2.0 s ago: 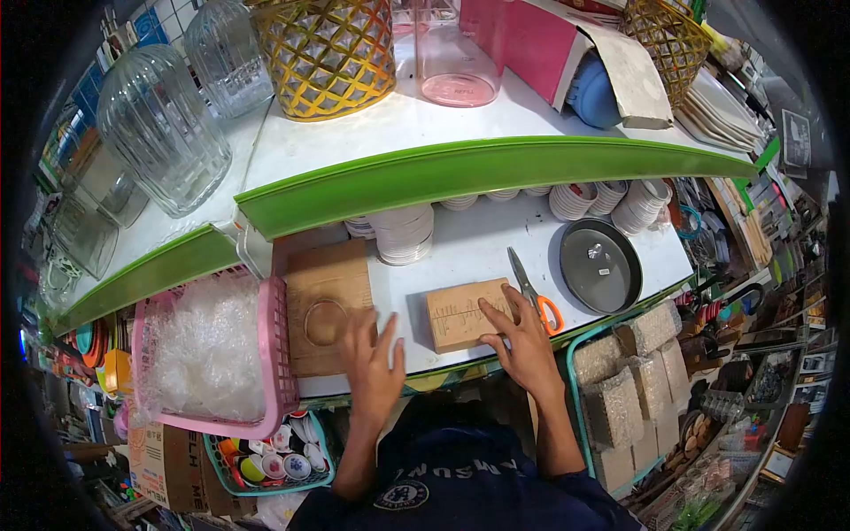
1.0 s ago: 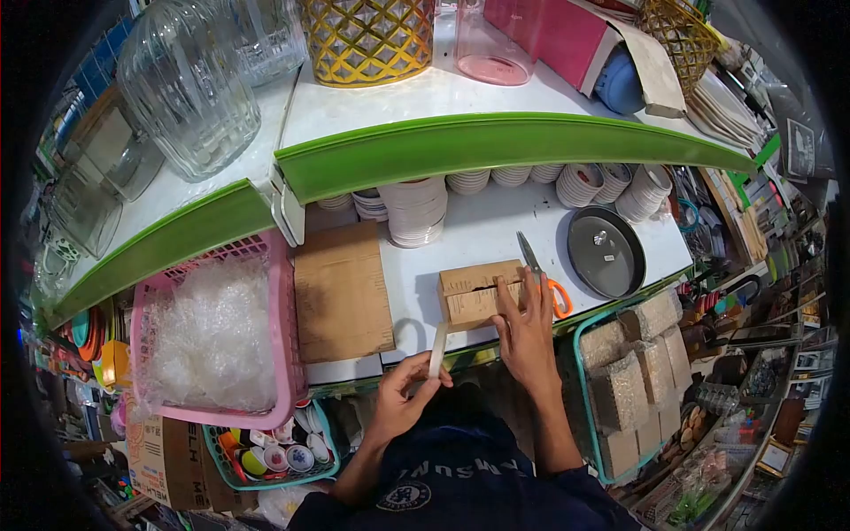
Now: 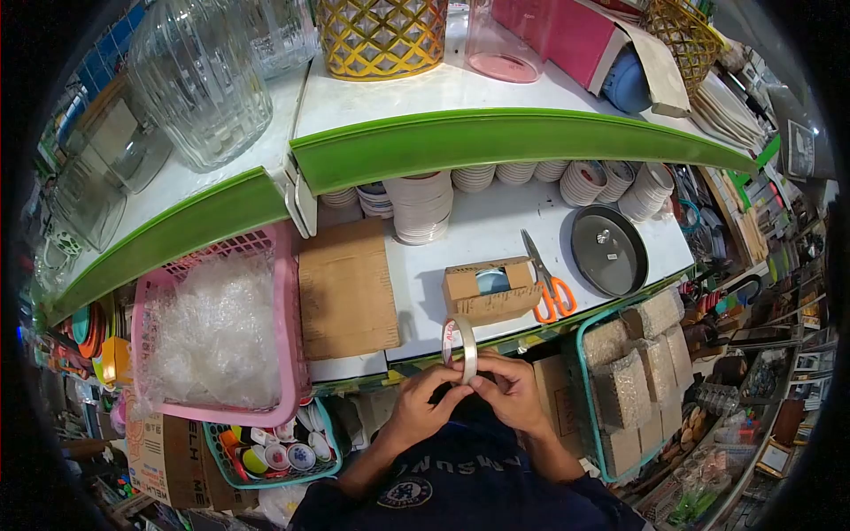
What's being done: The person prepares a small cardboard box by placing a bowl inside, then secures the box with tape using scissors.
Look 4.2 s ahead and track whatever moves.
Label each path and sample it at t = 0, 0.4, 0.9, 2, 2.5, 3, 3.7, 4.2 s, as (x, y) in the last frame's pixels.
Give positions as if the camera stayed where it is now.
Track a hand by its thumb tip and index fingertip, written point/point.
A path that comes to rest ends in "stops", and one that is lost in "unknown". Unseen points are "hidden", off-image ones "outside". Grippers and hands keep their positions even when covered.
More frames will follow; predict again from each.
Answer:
clear tape roll: (460, 349) (445, 354) (439, 362) (450, 366) (452, 381) (452, 374) (461, 371) hidden
left hand: (469, 390)/(460, 376) (465, 387)/(455, 378) (459, 393)/(448, 385) (465, 395)/(461, 381) (459, 392)/(446, 355) (464, 379)/(450, 349) (470, 371)/(467, 351) (462, 380)/(464, 378)
right hand: (467, 383)/(456, 364) (462, 380)/(449, 367) (456, 388)/(443, 372) (476, 376)/(483, 372) (469, 374)/(472, 372) (471, 375)/(471, 371) (481, 380)/(480, 373) (552, 303)/(557, 288)

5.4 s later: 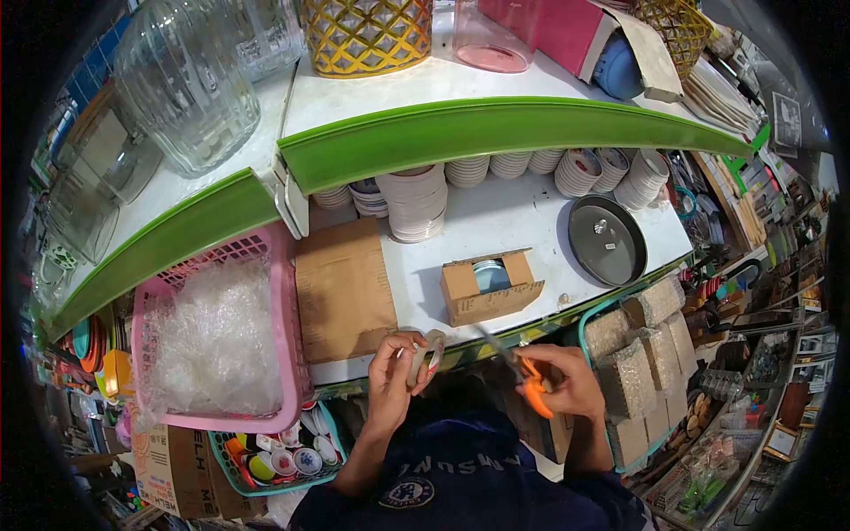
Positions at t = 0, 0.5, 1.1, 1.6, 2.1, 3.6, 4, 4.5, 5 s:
clear tape roll: (428, 358) (411, 356) (411, 359) (415, 363) (423, 356) (360, 300) stops
orange-handled scissors: (518, 369) (480, 380) (465, 379) (462, 381) (480, 377) (542, 270) stops
left hand: (408, 349)/(414, 351) (389, 347)/(394, 348) (401, 357)/(405, 358) (404, 360)/(406, 361) (410, 362)/(410, 355) (501, 347)/(449, 280) (526, 346)/(479, 277) (516, 332)/(474, 266) (463, 300)/(457, 272)
right hand: (515, 392)/(511, 348) (505, 407)/(487, 363) (491, 404)/(476, 363) (498, 395)/(480, 371) (514, 397)/(498, 364) (563, 285)/(565, 272) (533, 318)/(528, 309) (523, 308)/(523, 302) (532, 287)/(533, 284)

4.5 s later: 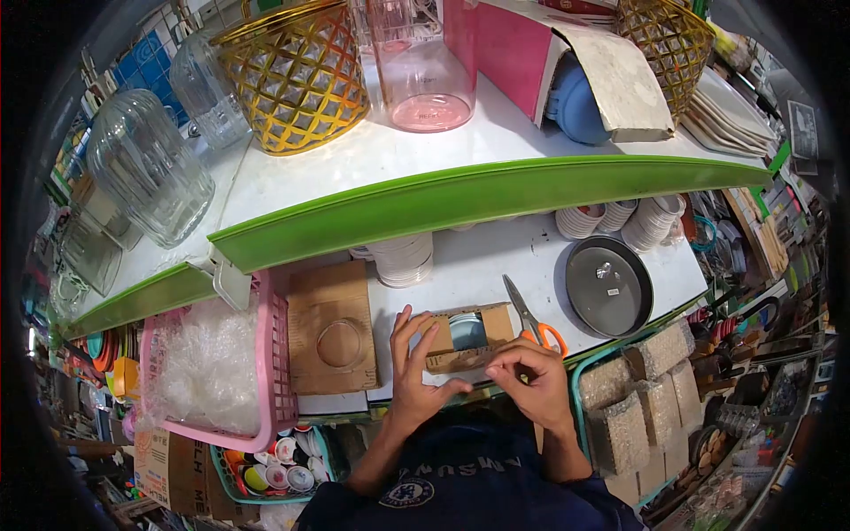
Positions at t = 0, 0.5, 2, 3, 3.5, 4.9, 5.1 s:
clear tape roll: (341, 344) (341, 344) (341, 344) (341, 344) (341, 344) (371, 355) (417, 367)
left hand: (479, 392)/(438, 324) (436, 352)/(429, 325) (435, 354)/(432, 344) (442, 357)/(439, 346) (443, 360)/(440, 349) (375, 385)/(371, 375) (424, 402)/(413, 387)
right hand: (485, 371)/(486, 364) (503, 347)/(504, 344) (460, 338)/(463, 330) (441, 333)/(443, 324) (440, 326)/(442, 303) (458, 352)/(454, 341) (440, 399)/(429, 376)

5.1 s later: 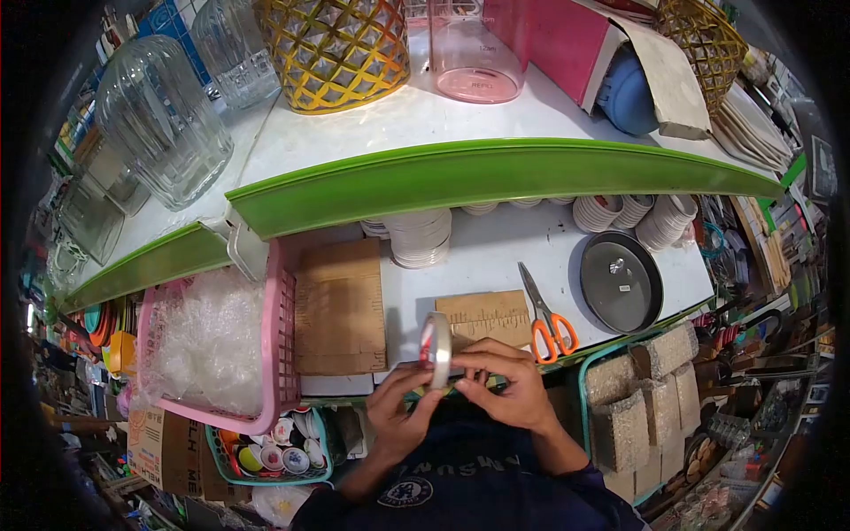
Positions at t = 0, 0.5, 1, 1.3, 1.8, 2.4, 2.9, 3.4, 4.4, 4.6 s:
clear tape roll: (436, 350) (467, 351) (451, 352) (450, 354) (426, 364) (417, 365) (405, 368) (397, 393) stops
left hand: (439, 388)/(430, 372) (477, 390)/(471, 376) (473, 389)/(464, 382) (470, 392)/(460, 384) (459, 396)/(451, 383) (451, 398)/(442, 383) (440, 399)/(432, 386) (417, 408)/(405, 367) (435, 406)/(422, 365) (424, 401)/(420, 379)
right hand: (458, 385)/(448, 360) (476, 387)/(466, 365) (467, 385)/(458, 367) (464, 387)/(456, 369) (472, 388)/(469, 374) (458, 383)/(463, 370) (450, 380)/(457, 372) (434, 385)/(438, 376) (436, 410)/(436, 399) (442, 409)/(433, 394)

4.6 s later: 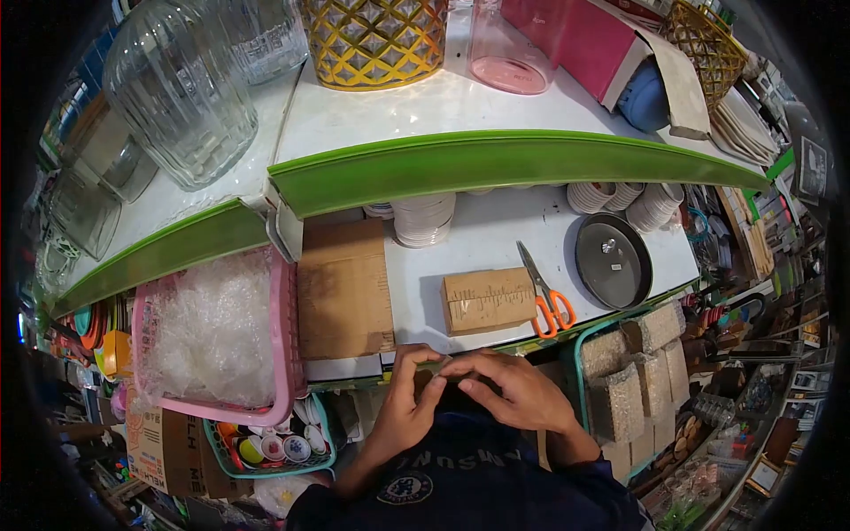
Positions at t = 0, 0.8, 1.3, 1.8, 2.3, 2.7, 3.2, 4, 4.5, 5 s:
clear tape roll: (432, 368) (416, 355) (418, 350) (407, 345) (418, 344) (378, 335) (347, 306) stops
orange-handled scissors: (543, 288) (545, 288) (564, 304) (479, 366) (472, 360) (520, 325) (548, 289) (543, 285) stops
left hand: (443, 377)/(437, 355) (404, 357)/(410, 359) (406, 346)/(411, 348) (394, 342)/(399, 343) (414, 347)/(417, 348) (393, 355)/(371, 329) (412, 344)/(387, 294) (486, 371)/(450, 299) (507, 373)/(472, 299) (521, 359)/(494, 292)
right hand: (465, 383)/(455, 369) (554, 312)/(564, 288) (545, 367)/(558, 304) (505, 393)/(497, 347) (503, 387)/(493, 350) (533, 365)/(532, 325) (550, 311)/(564, 287) (547, 308)/(558, 287) (533, 339)/(530, 328) (523, 343)/(520, 332)

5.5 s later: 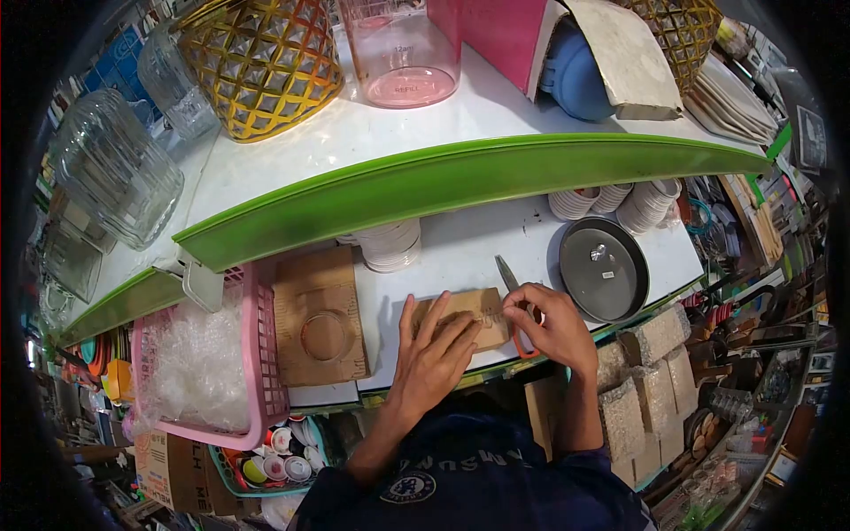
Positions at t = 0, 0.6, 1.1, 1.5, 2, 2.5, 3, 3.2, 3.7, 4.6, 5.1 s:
left hand: (471, 347)/(475, 325) (470, 350)/(476, 326) (466, 347)/(483, 326) (463, 349)/(484, 329) (464, 354)/(484, 326) (462, 356)/(487, 328) (453, 352)/(460, 327) (423, 345)/(419, 328) (425, 351)/(429, 340) (439, 361)/(433, 335) (442, 363)/(431, 340)
right hand: (509, 311)/(512, 305) (490, 309)/(493, 304) (488, 308)/(491, 301) (488, 304)/(500, 294) (482, 306)/(490, 292) (481, 306)/(491, 290) (480, 305)/(489, 290) (480, 305)/(489, 290) (480, 305)/(489, 290) (481, 309)/(490, 290) (473, 316)/(483, 293)

